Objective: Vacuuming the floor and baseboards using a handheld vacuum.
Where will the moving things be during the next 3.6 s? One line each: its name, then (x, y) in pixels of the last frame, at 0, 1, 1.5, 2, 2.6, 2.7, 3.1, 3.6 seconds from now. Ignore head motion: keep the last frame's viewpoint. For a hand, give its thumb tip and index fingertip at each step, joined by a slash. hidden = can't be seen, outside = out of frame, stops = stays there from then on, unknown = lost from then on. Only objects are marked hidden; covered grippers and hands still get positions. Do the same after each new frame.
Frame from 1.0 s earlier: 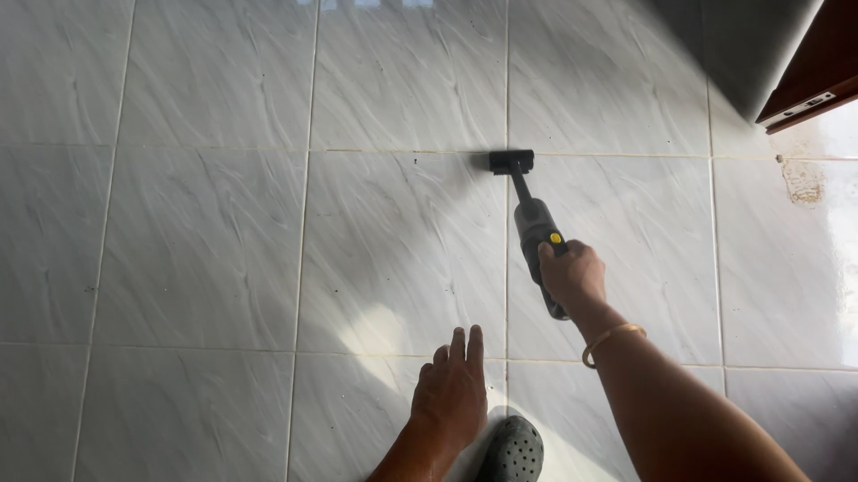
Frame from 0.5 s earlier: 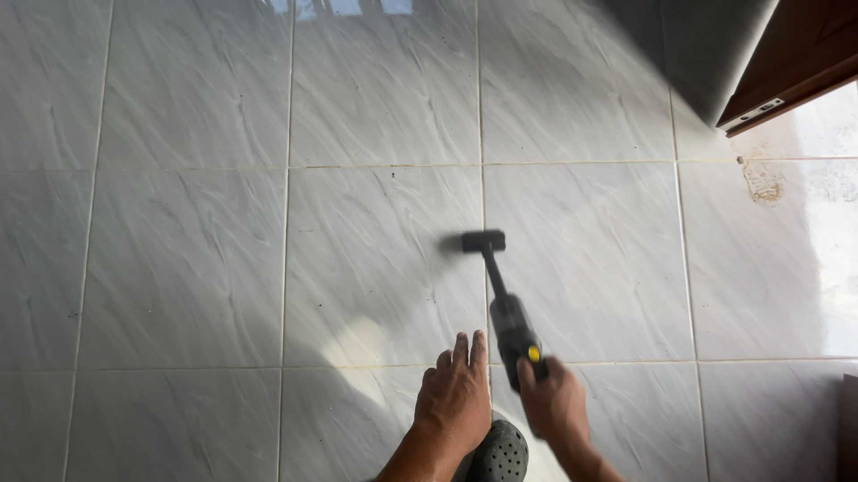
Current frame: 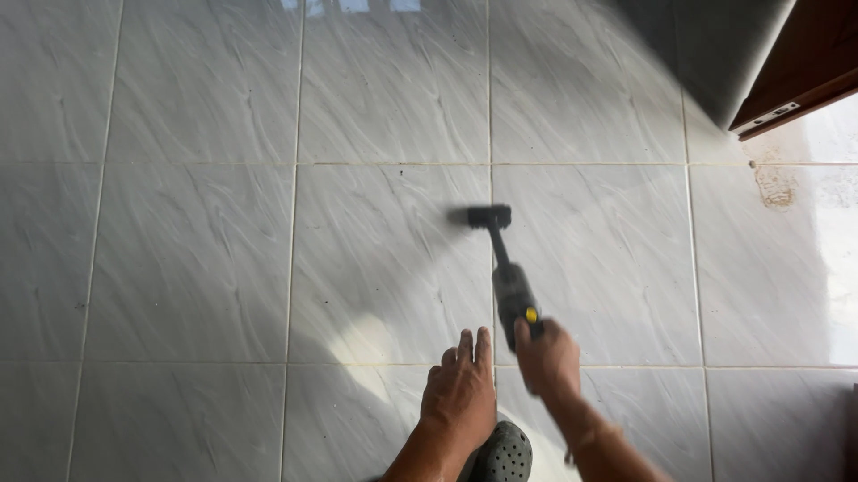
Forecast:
black handheld vacuum: (513, 292) (551, 227) (378, 224) (390, 210) (422, 216) (374, 218) (309, 219) (471, 236)
left hand: (480, 393)/(475, 327) (471, 362)/(465, 295) (329, 372)/(327, 307) (312, 364)/(311, 302) (336, 361)/(333, 301) (327, 365)/(324, 302) (295, 383)/(290, 320) (320, 378)/(315, 315)
right hand: (520, 323)/(530, 339) (559, 240)/(568, 261) (376, 240)/(395, 255) (396, 228)/(419, 242) (422, 232)/(440, 248) (374, 235)/(393, 249) (316, 240)/(338, 251) (471, 250)/(482, 274)

